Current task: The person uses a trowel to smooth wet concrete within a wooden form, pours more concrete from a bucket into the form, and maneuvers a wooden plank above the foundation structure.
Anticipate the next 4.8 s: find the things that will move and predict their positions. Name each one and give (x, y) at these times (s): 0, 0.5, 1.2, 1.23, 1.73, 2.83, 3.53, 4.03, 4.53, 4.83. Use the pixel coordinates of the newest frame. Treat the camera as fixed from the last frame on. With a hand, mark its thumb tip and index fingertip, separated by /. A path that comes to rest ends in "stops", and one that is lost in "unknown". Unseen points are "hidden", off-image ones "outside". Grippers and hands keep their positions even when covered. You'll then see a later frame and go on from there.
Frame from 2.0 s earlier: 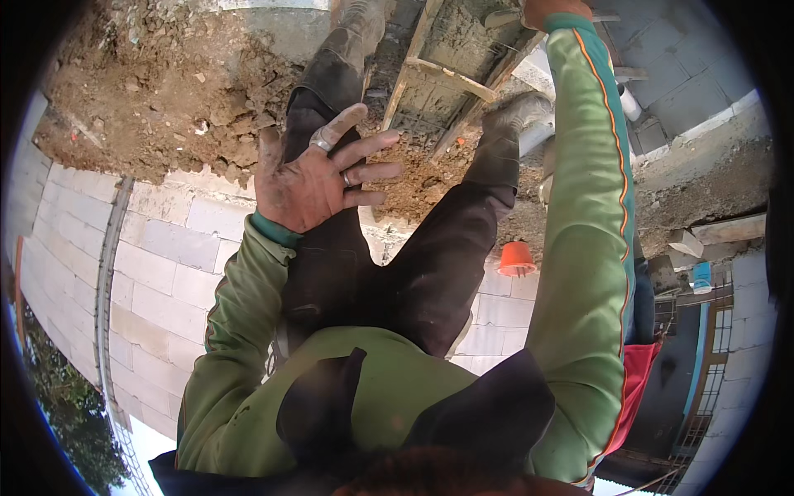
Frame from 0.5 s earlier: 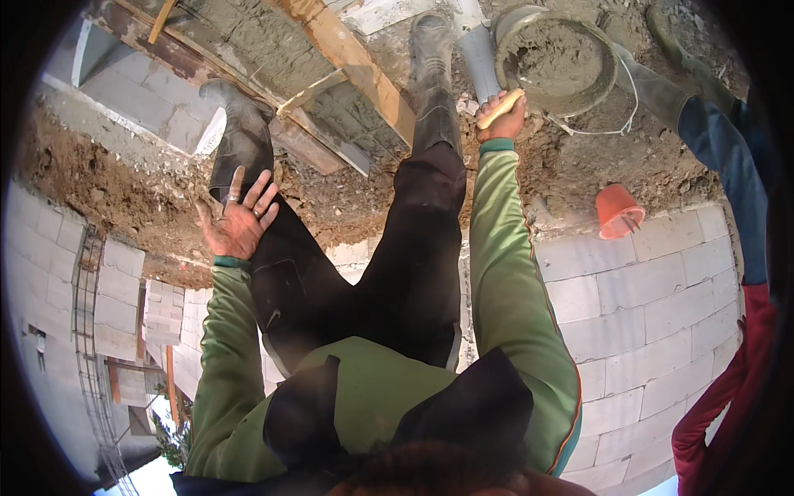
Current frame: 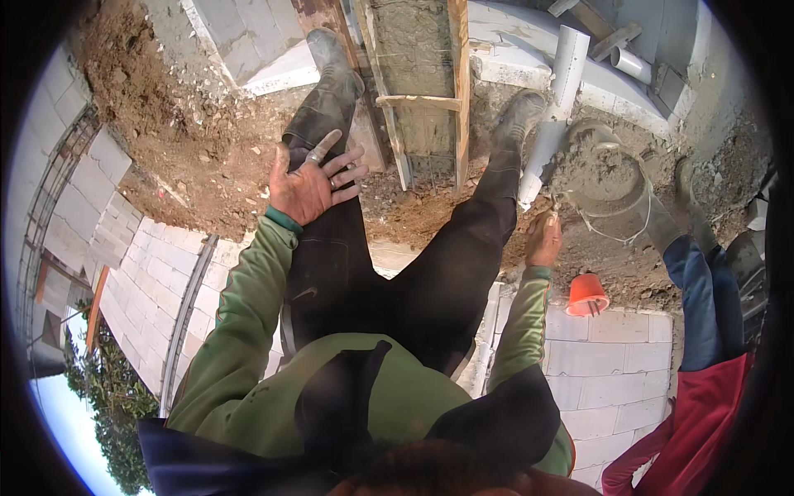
wooden-handled trowel: (568, 181) (410, 27) (428, 21) (425, 19) (436, 28) (584, 171) (588, 202) outside outside (511, 18)
left hand: (277, 141)/(342, 134) (252, 150)/(320, 139) (235, 149)/(300, 136) (234, 149)/(299, 136) (235, 148)/(304, 135) (297, 129)/(352, 130) (282, 101)/(336, 92) (281, 46)/(332, 32) (257, 47)/(308, 25) (260, 47)/(311, 26)
right hand: (552, 217)/(541, 215) (424, 35)/(409, 51) (428, 7)/(421, 16) (427, 5)/(420, 12) (440, 25)/(435, 37) (590, 171)/(579, 168) (577, 221)/(563, 217) outside outside outside

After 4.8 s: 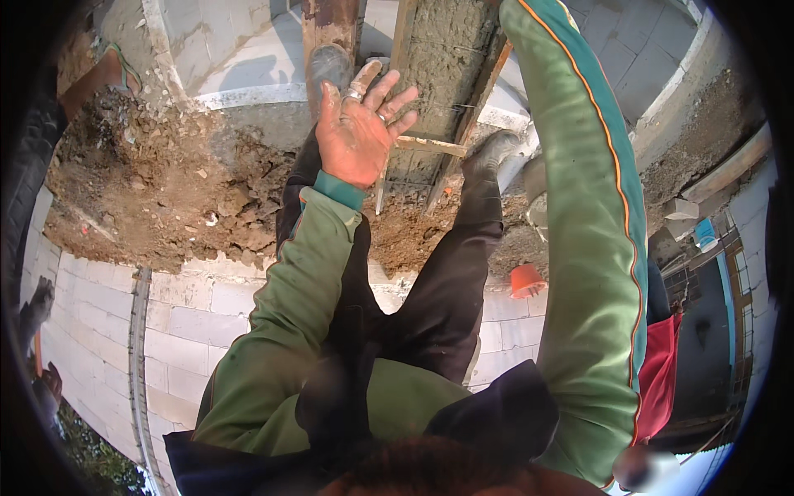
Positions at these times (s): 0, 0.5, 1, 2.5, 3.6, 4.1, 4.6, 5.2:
wooden-handled trowel: (547, 102) (546, 132) (529, 195) (494, 93) (444, 75) (441, 98) (543, 231) (536, 205)
left hand: (323, 82)/(378, 66) (367, 98)/(397, 94) (387, 204)/(399, 179) unknown
right hand: outside (530, 178)/(528, 172) (529, 200)/(519, 200) (489, 130)/(489, 127) (455, 91)/(456, 90) (455, 117)/(462, 109) (534, 242)/(532, 247) (536, 211)/(528, 207)

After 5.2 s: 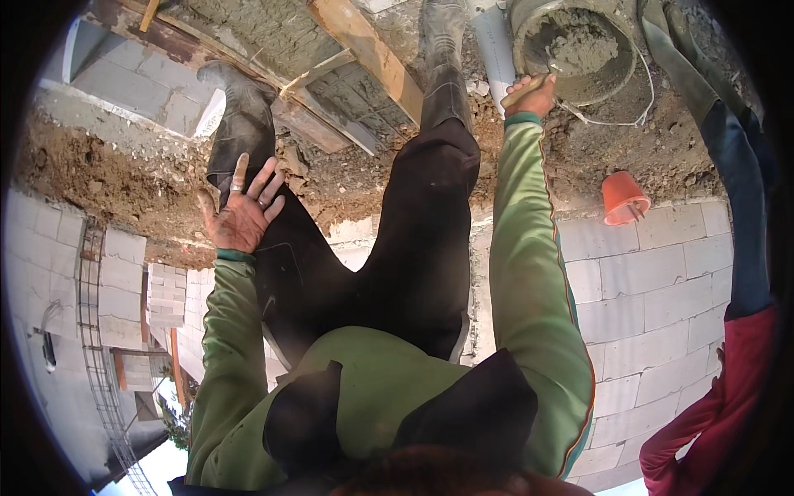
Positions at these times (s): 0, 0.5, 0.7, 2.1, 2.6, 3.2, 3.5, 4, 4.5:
wooden-handled trowel: (548, 69) (510, 90) (369, 61) outside outside (334, 50) (312, 53) (320, 46) (529, 65)
left hand: (197, 188)/(250, 154) (189, 198)/(238, 161) (183, 207)/(227, 168) (185, 217)/(223, 176) unknown
right hand: (554, 79)/(537, 77) (510, 133)/(506, 138) (393, 94)/(410, 87) outside outside (345, 41)/(359, 26) (339, 70)/(350, 50) (340, 72)/(359, 55) (516, 112)/(525, 114)

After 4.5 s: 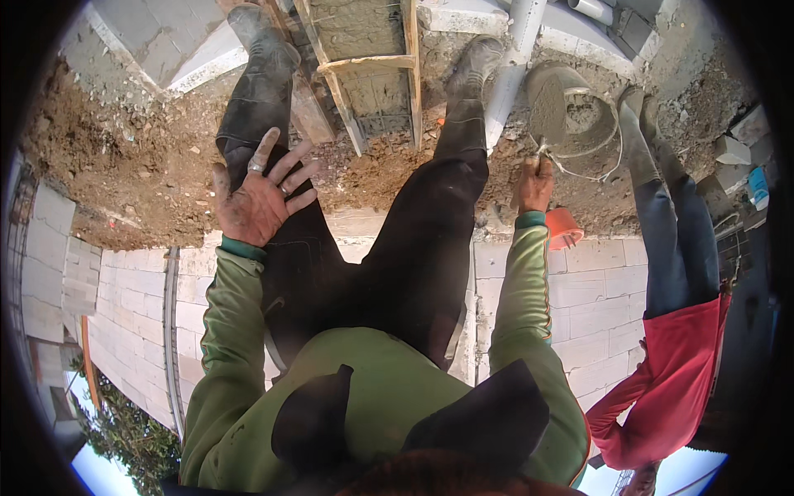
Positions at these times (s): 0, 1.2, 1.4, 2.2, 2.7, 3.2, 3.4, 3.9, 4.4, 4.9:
wooden-handled trowel: (546, 124) (471, 153) (413, 121) (363, 51) (341, 63) (429, 39) (552, 124) (540, 107) (564, 154) (415, 40)
left hand: (211, 164)/(280, 132) (201, 141)/(275, 115) (188, 151)/(267, 122) (173, 170)/(248, 133) (175, 164)/(250, 129) (169, 163)/(237, 126) (173, 157)/(241, 121) (228, 141)/(293, 119) (221, 130)/(290, 110) (171, 149)/(245, 114)
right hand: (526, 156)/(527, 158) (468, 186)/(467, 189) (411, 129)/(407, 137) (367, 55)/(348, 60) (347, 81)/(333, 88) (413, 85)/(417, 86) (528, 145)/(531, 147) (553, 100)/(544, 98) (553, 160)/(543, 156) (419, 71)/(416, 73)

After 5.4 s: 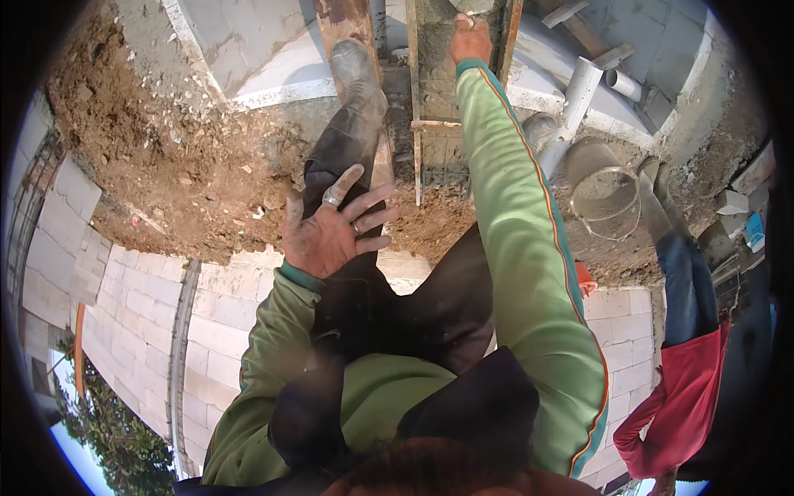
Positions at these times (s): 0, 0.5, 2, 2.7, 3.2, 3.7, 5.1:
wooden-handled trowel: (470, 9) (472, 37) (586, 168) (628, 215) (681, 260) (760, 330) hidden
cement-coated gray bucket with wire handle: (602, 186) (602, 186) (602, 186) (602, 186) (624, 195) (492, 67) outside
left hand: (285, 188)/(361, 168) (286, 190)/(360, 172) (335, 180)/(394, 165) (284, 324)/(291, 300) (241, 111)/(261, 95) outside unknown
right hand: (461, 27)/(471, 31) (463, 53)/(455, 56) (547, 182)/(559, 174) (606, 216)/(606, 214) (643, 265)/(642, 259) unknown

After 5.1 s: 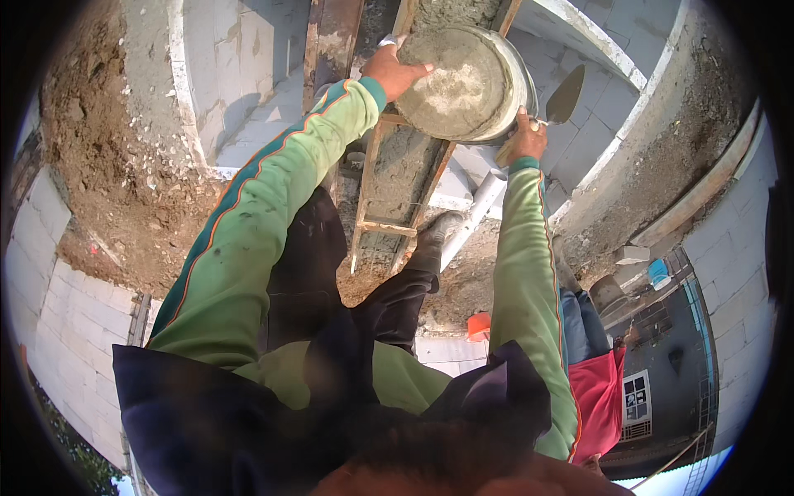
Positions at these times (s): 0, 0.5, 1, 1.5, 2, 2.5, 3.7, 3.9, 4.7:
wooden-handled trowel: (558, 104) (570, 107) (566, 289) (503, 275) (531, 265) (544, 305) (518, 123) (506, 121) outside
cement-coated gray bucket with wire handle: (462, 84) (492, 70) (515, 233) (501, 276) (494, 293) (494, 293) (494, 293) (494, 293) hidden
left hand: (432, 67)/(408, 40) (453, 34)/(440, 18) (326, 169)/(300, 144) (291, 367)/(271, 361) (297, 321)/(296, 306) (221, 282)/(233, 270) (61, 227)/(78, 224) (42, 141)/(56, 147) unknown
right hand: (526, 108)/(528, 115) (534, 105)/(530, 110) (548, 293)/(544, 289) (488, 287)/(489, 287) (513, 285)/(515, 283) (514, 321)/(519, 312) (479, 152)/(478, 152) (452, 144)/(452, 146) (427, 3)/(438, 11)

